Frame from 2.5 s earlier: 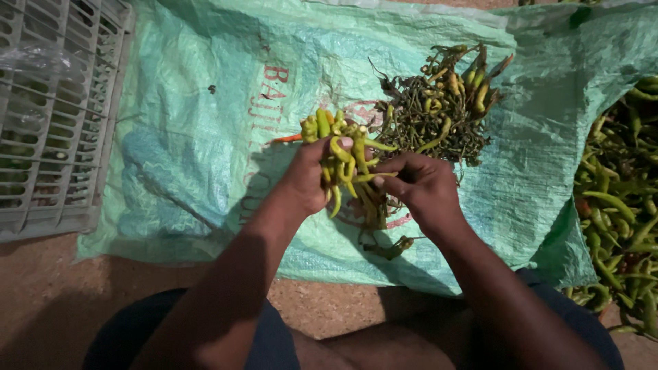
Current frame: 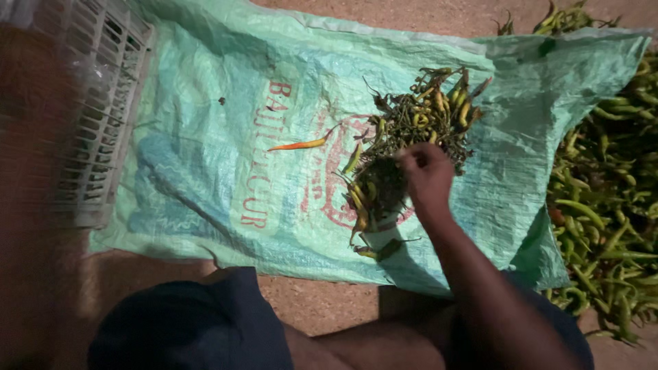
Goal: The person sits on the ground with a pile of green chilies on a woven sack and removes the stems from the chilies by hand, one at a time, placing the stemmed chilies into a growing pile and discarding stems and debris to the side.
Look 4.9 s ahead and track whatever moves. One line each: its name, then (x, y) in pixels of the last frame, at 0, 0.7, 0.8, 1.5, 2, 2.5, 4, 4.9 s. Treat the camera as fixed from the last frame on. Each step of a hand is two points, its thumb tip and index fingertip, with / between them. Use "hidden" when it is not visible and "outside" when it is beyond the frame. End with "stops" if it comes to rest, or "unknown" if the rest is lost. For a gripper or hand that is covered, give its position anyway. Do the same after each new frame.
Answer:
small chili bunch with an orange-tipped chili: (303, 145) (338, 159) (334, 163) (344, 178) (351, 187) (358, 191) (342, 169) (299, 150)
small yellow chili: hidden hidden hidden hidden hidden hidden (393, 159) (326, 150)
left hand: (79, 39)/(25, 2) (333, 170)/(322, 160) (336, 177)/(323, 167) (371, 186)/(370, 183) (366, 186)/(368, 186) (373, 202)/(360, 189) (364, 176)/(361, 172) (314, 144)/(309, 155)
right hand: (399, 154)/(403, 154) (368, 182)/(369, 177) (371, 180)/(372, 172) (380, 175)/(381, 169) (373, 188)/(373, 184) (376, 184)/(377, 184) (408, 154)/(406, 159) (433, 141)/(446, 126)

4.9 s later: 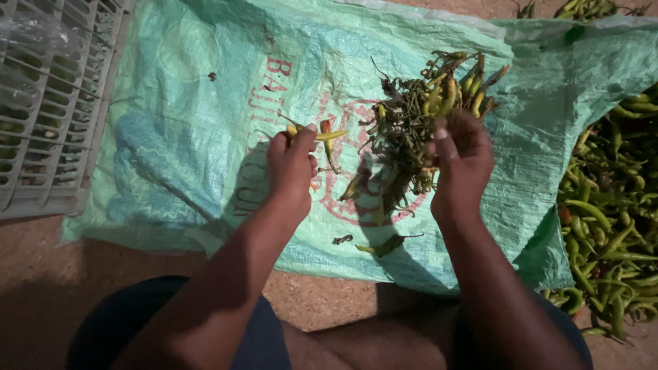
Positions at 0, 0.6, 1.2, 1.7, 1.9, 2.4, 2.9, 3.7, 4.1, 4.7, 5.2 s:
small chili bunch with an orange-tipped chili: (296, 136) (317, 144) (345, 160) (347, 167) (349, 166) (330, 165) (331, 165) (328, 164) (328, 162) (312, 146) (310, 145)
pile of chili stems and debris: (427, 115) (427, 115) (427, 115) (427, 115) (427, 115) (427, 115) (427, 115) (427, 115) (428, 122) (416, 133) (416, 133)
small yellow chili: (325, 136) (348, 122) (330, 127) stops
long wavy green chili: (440, 135) (440, 135) (440, 135) (440, 135) (440, 135) (440, 135) (407, 131) (399, 82) stops
left hand: (312, 128)/(306, 141) (328, 138)/(329, 120) (367, 172)/(364, 158) (362, 181)/(355, 167) (366, 181)/(359, 166) (341, 157)/(338, 157) (345, 160)/(342, 156) (336, 158)/(332, 150) (338, 156)/(335, 148) (328, 153)/(319, 141) (325, 149)/(315, 139)
right hand: (440, 131)/(453, 116) (392, 185)/(390, 179) (382, 168)/(384, 155) (379, 171)/(382, 173) (389, 167)/(392, 171) (466, 127)/(473, 122) (432, 142)/(431, 123) (397, 166)/(389, 127) (419, 149)/(444, 107) (351, 226)/(326, 201) (348, 211)/(343, 187)

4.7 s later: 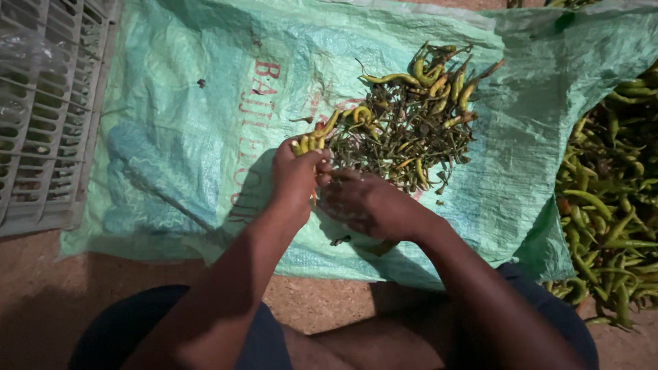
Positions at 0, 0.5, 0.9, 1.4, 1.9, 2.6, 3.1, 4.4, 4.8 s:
small chili bunch with an orange-tipped chili: (307, 147) (306, 146) (308, 147) (305, 145) (335, 151) (356, 174) (334, 157) (356, 178) (352, 183)
left hand: (323, 153)/(315, 142) (320, 150)/(310, 140) (324, 150)/(315, 140) (318, 153)/(309, 138) (355, 160)/(344, 150) (373, 187)/(370, 176) (355, 162)/(350, 156) (377, 190)/(373, 175) (368, 191)/(359, 183)
right hand: (350, 226)/(323, 202) (346, 211)/(340, 187) (346, 188)/(351, 143) (357, 163)/(359, 141) (370, 150)/(382, 134) (383, 184)/(384, 176) (442, 130)/(437, 126) (388, 173)/(384, 174) (382, 181)/(385, 177)

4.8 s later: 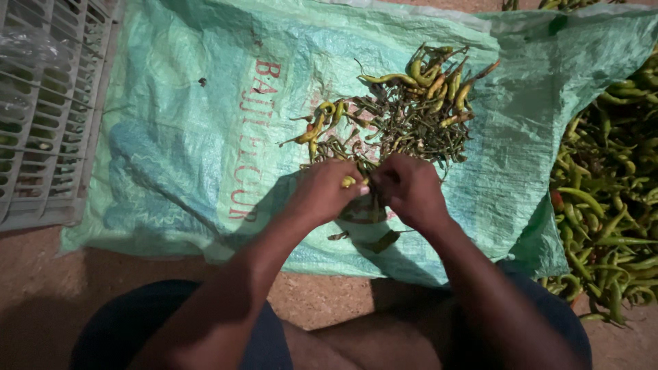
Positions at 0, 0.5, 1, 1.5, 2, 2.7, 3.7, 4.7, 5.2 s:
small chili bunch with an orange-tipped chili: (351, 182) (349, 172) (349, 169) (345, 167) (348, 170) (338, 180) (299, 153) (340, 164) (346, 171)
left hand: (367, 190)/(357, 182) (366, 181)/(361, 170) (370, 178)/(362, 171) (367, 173)/(365, 171) (369, 178)/(370, 175) (361, 163)/(366, 169) (300, 129)/(295, 115) (366, 175)/(364, 174) (365, 187)/(362, 173)
right hand: (381, 180)/(383, 176) (380, 175)/(375, 169) (383, 174)/(380, 163) (391, 169)/(382, 165) (390, 173)/(385, 173) (434, 137)/(424, 140) (379, 211)/(396, 208) (385, 163)/(379, 158) (380, 171)/(377, 173)

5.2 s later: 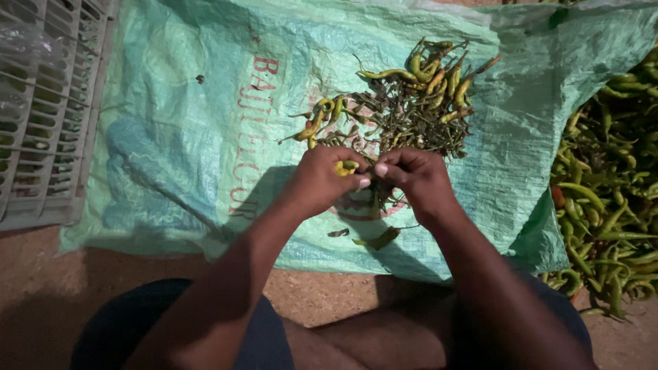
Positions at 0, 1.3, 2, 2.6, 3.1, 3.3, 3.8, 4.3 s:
small chili bunch with an orange-tipped chili: (345, 168) (310, 148) (312, 147) (307, 141) (280, 122) (269, 115) (271, 110) (272, 108)
pile of chili stems and debris: (409, 118) (395, 120) (393, 124) (395, 126) (417, 113) (422, 119) (430, 103) (432, 97)
long wavy green chili: (388, 73) (388, 73) (388, 73) (388, 73) (388, 73) (388, 73) (396, 41) (393, 39)
left hand: (364, 184)/(361, 170) (326, 143)/(327, 136) (329, 142)/(329, 135) (326, 138)/(322, 130) (298, 117)/(289, 109) (288, 109)/(276, 100) (293, 107)/(283, 97) (289, 105)/(282, 95)
right hand: (380, 168)/(377, 169) (378, 180)/(377, 146) (386, 172)/(380, 135) (346, 215)/(327, 182) (360, 166)/(359, 134) (298, 180)/(290, 144) (412, 104)/(420, 67) (386, 194)/(360, 168)

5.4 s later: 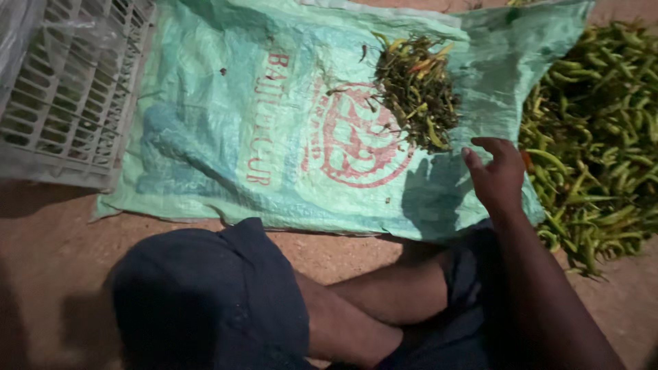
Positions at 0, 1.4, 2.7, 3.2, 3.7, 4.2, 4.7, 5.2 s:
large bundle of green chilies: hidden (571, 165) (600, 169) outside outside (351, 127) (344, 126) (344, 126)
right hand: (468, 153)/(478, 144) outside/(656, 221) outside/(629, 150) outside outside (412, 103)/(406, 89) (424, 131)/(424, 135) (407, 144)/(401, 124)

